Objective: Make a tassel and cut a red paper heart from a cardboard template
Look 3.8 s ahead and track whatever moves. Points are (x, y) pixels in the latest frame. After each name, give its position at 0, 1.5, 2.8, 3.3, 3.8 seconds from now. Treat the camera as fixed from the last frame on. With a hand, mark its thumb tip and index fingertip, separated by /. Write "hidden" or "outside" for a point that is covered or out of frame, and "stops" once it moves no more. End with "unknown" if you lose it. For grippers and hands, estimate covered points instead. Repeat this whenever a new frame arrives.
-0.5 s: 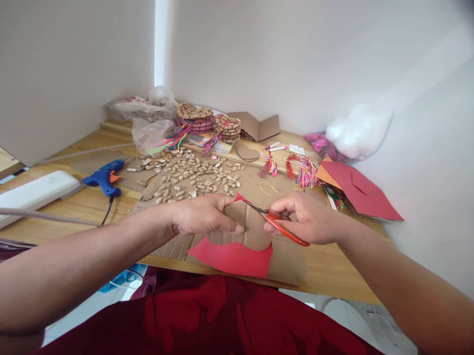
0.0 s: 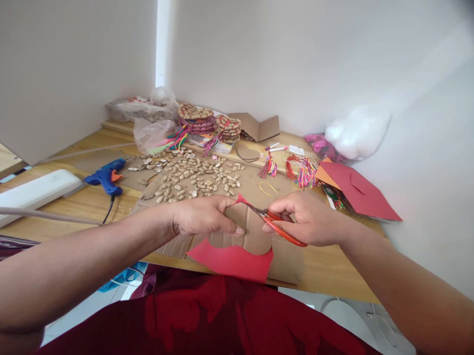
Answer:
red-handled scissors: (274, 221) (281, 229) (275, 227) stops
cardboard heart template with red paper: (238, 238) (227, 245) (225, 245) stops
left hand: (245, 240)/(258, 233) (235, 252)/(249, 257) (232, 247)/(237, 253) (228, 244)/(237, 253) (230, 244)/(241, 250)
right hand: (264, 236)/(293, 229) (273, 235)/(305, 231) (271, 232)/(300, 229) (269, 233)/(299, 228) (274, 228)/(300, 227)

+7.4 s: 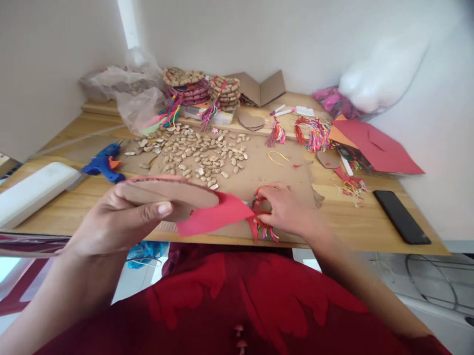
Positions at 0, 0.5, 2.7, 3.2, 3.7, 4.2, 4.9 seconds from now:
red-handled scissors: (259, 206) (251, 204) (342, 172) (318, 168) (301, 160) (315, 159) (321, 156)
cardboard heart template with red paper: (185, 201) (188, 176) hidden hidden (193, 185) (198, 187) (190, 195)
triangular red paper offcut: (254, 228) (250, 222) (353, 177) (355, 182) stops
left hand: (177, 203)/(188, 186) (178, 172)/(167, 148) unknown
right hand: (260, 214)/(257, 203) (255, 210)/(248, 206) (341, 174)/(343, 175) (318, 169)/(317, 171) (304, 165)/(300, 166) (313, 161)/(310, 162) (320, 156)/(319, 156)

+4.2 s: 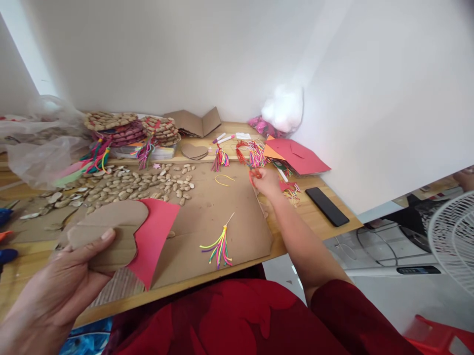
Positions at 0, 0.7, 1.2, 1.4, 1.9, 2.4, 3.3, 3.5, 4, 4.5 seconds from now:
red-handled scissors: (254, 175) (258, 171) (276, 193) (279, 202) (274, 207) stops
cardboard heart template with red paper: (124, 237) (114, 249) (100, 263) (93, 270) (126, 272) (107, 285) (111, 297) (108, 294) (94, 297) (76, 297)
left hand: (119, 234)/(121, 215) (104, 248)/(110, 227) unknown
right hand: (253, 176)/(252, 178) (257, 171)/(258, 171) (267, 193)/(265, 193) (269, 203)/(265, 202) (265, 208)/(262, 207) stops

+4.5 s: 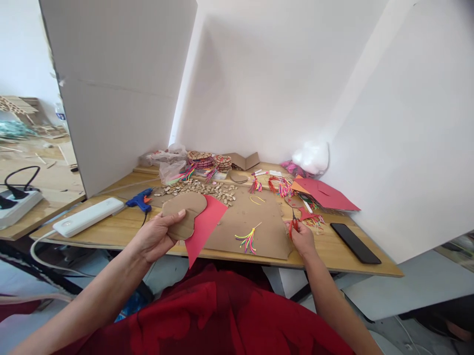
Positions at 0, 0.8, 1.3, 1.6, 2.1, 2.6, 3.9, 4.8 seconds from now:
red-handled scissors: (294, 225) (292, 226) (292, 225) (292, 225) (292, 226) (295, 226) (239, 217) (261, 250)
cardboard heart template with red paper: (193, 218) (199, 216) (202, 219) (201, 221) (201, 224) (200, 223) (223, 239) (207, 227)
left hand: (185, 214)/(188, 203) (191, 211)/(192, 202) (195, 214)/(195, 203) (193, 215)/(195, 204) (194, 218)/(193, 206) (193, 218)/(192, 207) (226, 227)/(229, 219) (215, 224)/(226, 220)
right hand: (286, 223)/(285, 224) (284, 224)/(284, 224) (284, 224)/(283, 224) (285, 225)/(284, 224) (285, 225)/(283, 224) (286, 223)/(286, 225) (228, 224)/(245, 225) (257, 255)/(271, 255)

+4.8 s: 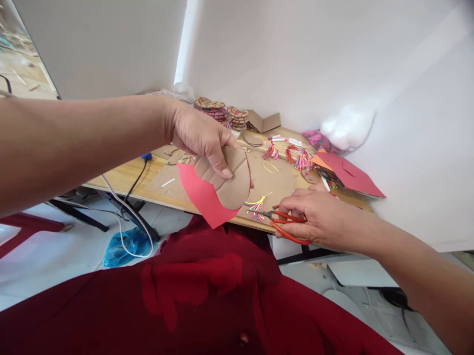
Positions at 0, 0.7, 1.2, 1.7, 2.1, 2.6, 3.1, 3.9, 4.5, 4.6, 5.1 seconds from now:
red-handled scissors: (283, 222) (272, 218) (266, 214) (260, 215) (257, 215) (257, 216) (261, 217) (262, 215) stops
cardboard heart template with red paper: (218, 182) (225, 179) stops
left hand: (230, 179)/(243, 179) (239, 179)/(258, 177) (241, 181)/(260, 172) (236, 176)/(264, 168) (237, 177)/(275, 167) (240, 184)/(261, 184) (235, 184)/(253, 193) (238, 181)/(251, 191) (235, 182)/(252, 190) (235, 180)/(252, 189) (236, 182)/(255, 185)
right hand: (277, 227)/(294, 229) (259, 225)/(289, 224) (260, 217)/(289, 218) (256, 217)/(280, 216) (254, 220)/(279, 223) (255, 219)/(279, 223) (256, 220)/(274, 225) (258, 218)/(285, 220) (257, 219)/(286, 219) (256, 218)/(285, 220) (260, 216)/(285, 219)

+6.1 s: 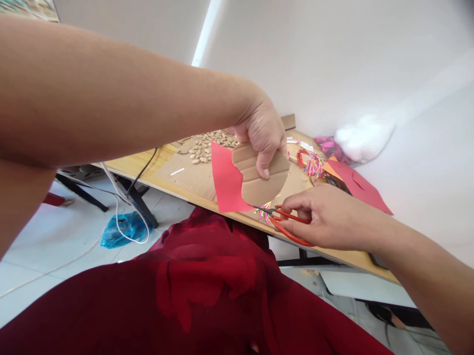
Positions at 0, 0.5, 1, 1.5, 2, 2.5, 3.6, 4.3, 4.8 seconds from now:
left hand: (266, 180)/(279, 188) (266, 179)/(282, 184) (266, 179)/(282, 184) (266, 180)/(280, 186) (269, 180)/(284, 185) (271, 179)/(285, 183) (271, 178)/(289, 175) (273, 178)/(288, 176) (281, 178)/(287, 174)
right hand: (281, 222)/(295, 232) (283, 224)/(306, 233) (280, 223)/(300, 233) (279, 224)/(294, 234) (275, 222)/(289, 232) (277, 225)/(289, 233) (279, 225)/(291, 235) (283, 226)/(297, 237) (284, 226)/(298, 237)

